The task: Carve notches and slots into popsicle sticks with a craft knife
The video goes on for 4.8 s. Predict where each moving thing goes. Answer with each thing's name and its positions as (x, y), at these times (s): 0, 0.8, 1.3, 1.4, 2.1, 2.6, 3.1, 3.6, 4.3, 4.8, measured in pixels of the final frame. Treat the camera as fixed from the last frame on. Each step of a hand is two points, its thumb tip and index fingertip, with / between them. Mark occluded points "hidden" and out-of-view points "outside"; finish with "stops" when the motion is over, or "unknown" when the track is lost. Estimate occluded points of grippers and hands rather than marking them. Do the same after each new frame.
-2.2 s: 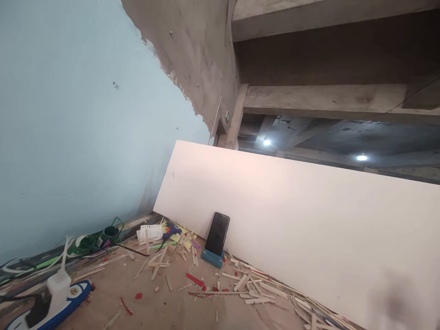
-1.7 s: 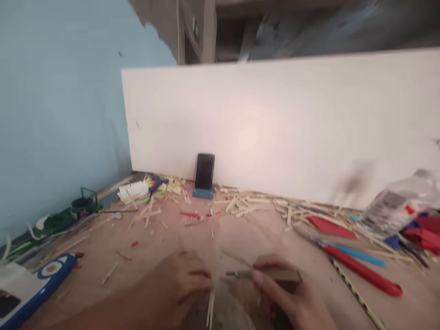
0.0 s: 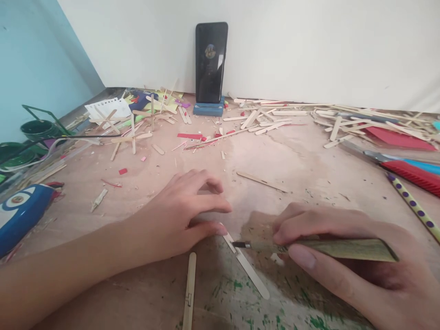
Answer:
wooden-handled craft knife: (316, 248) (298, 230) (297, 231) (298, 232) (329, 239) (318, 231) (309, 227) (301, 225) stops
notched popsicle stick: (245, 263) (242, 262) (242, 262) (242, 263) (252, 259) (244, 224) (241, 224) (240, 225) stops
left hand: (222, 221)/(231, 213) (221, 222)/(230, 215) (221, 221)/(229, 215) (221, 222)/(229, 216) (222, 232)/(232, 246) (218, 225)/(229, 232) stops
right hand: (288, 246)/(278, 239) (268, 227)/(263, 228) (270, 226)/(260, 225) (270, 227)/(261, 226) (298, 230)/(293, 236) (283, 229)/(276, 224) unknown

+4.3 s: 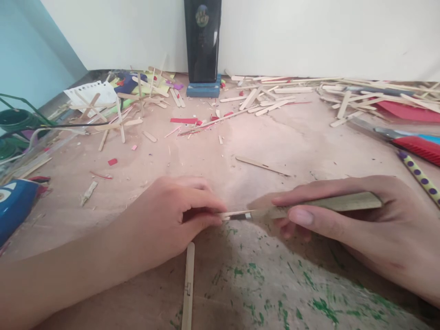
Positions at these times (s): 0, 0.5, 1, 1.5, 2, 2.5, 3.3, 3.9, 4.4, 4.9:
wooden-handled craft knife: (305, 208) (306, 207) (302, 205) (303, 203) (302, 203) (305, 209) (301, 214) (304, 214) (302, 214) (289, 223)
left hand: (218, 212)/(229, 219) (218, 212)/(228, 219) (217, 212)/(227, 223) (217, 211)/(228, 222) (213, 210)/(220, 223) (212, 212)/(219, 224) (213, 209)/(220, 222) stops
right hand: (280, 214)/(270, 204) (280, 212)/(271, 204) (280, 211)/(268, 200) (284, 210)/(271, 201) (282, 207)/(270, 202) (279, 216)/(271, 200) (274, 224)/(270, 204) (278, 218)/(270, 207) (274, 219)/(269, 206) (280, 218)/(258, 213)

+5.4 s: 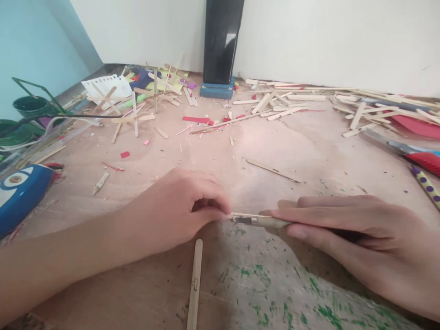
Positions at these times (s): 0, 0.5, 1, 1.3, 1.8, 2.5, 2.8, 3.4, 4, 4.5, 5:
left hand: (222, 210)/(228, 220) (223, 209)/(228, 220) (224, 209)/(229, 219) (223, 208)/(229, 220) (217, 204)/(218, 214) (216, 205)/(217, 215) (216, 206)/(217, 215) (218, 207)/(218, 218) (220, 206)/(217, 217) (222, 206)/(218, 219) (228, 210)/(228, 221)
right hand: (287, 223)/(268, 222) (290, 227)/(267, 217) (288, 224)/(261, 209) (289, 227)/(261, 209) (292, 222)/(270, 218) (286, 223)/(264, 218) (282, 223)/(261, 215) (281, 227)/(260, 217) (282, 229)/(259, 222) stops

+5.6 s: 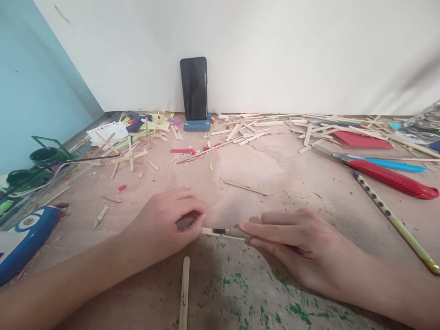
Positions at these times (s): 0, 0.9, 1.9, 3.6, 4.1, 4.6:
wooden-handled craft knife: (263, 237) (268, 233) (259, 211) (262, 220) stops
notched popsicle stick: (220, 235) (225, 238) (226, 222) (249, 187) (259, 150) (238, 144)
left hand: (199, 213)/(202, 222) (208, 229)/(208, 240) (203, 216)/(207, 226) (250, 187)/(245, 175) (258, 161)/(249, 168) (235, 157)/(229, 170)
right hand: (254, 238)/(237, 239) (257, 227)/(251, 238) (265, 209)/(252, 208) unknown

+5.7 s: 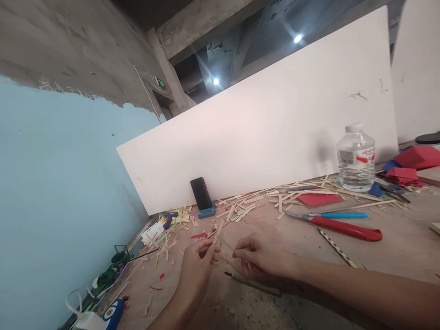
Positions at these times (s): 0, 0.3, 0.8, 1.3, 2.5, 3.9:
notched popsicle stick: (217, 234) (219, 235) (228, 249) (209, 236) (227, 246) (237, 245)
thin wooden sliver: (230, 247) (231, 248) (228, 257) (221, 263) (228, 238) (242, 229)
left hand: (219, 244)/(218, 243) (221, 247)/(220, 246) (230, 258)/(228, 260) (210, 240)/(209, 243) (222, 251)/(223, 260) (211, 235)/(209, 230)
right hand: (229, 259)/(231, 260) (230, 260)/(232, 262) (227, 264)/(228, 265) (224, 279)/(228, 283) (233, 259)/(234, 254) (241, 235)/(241, 227)

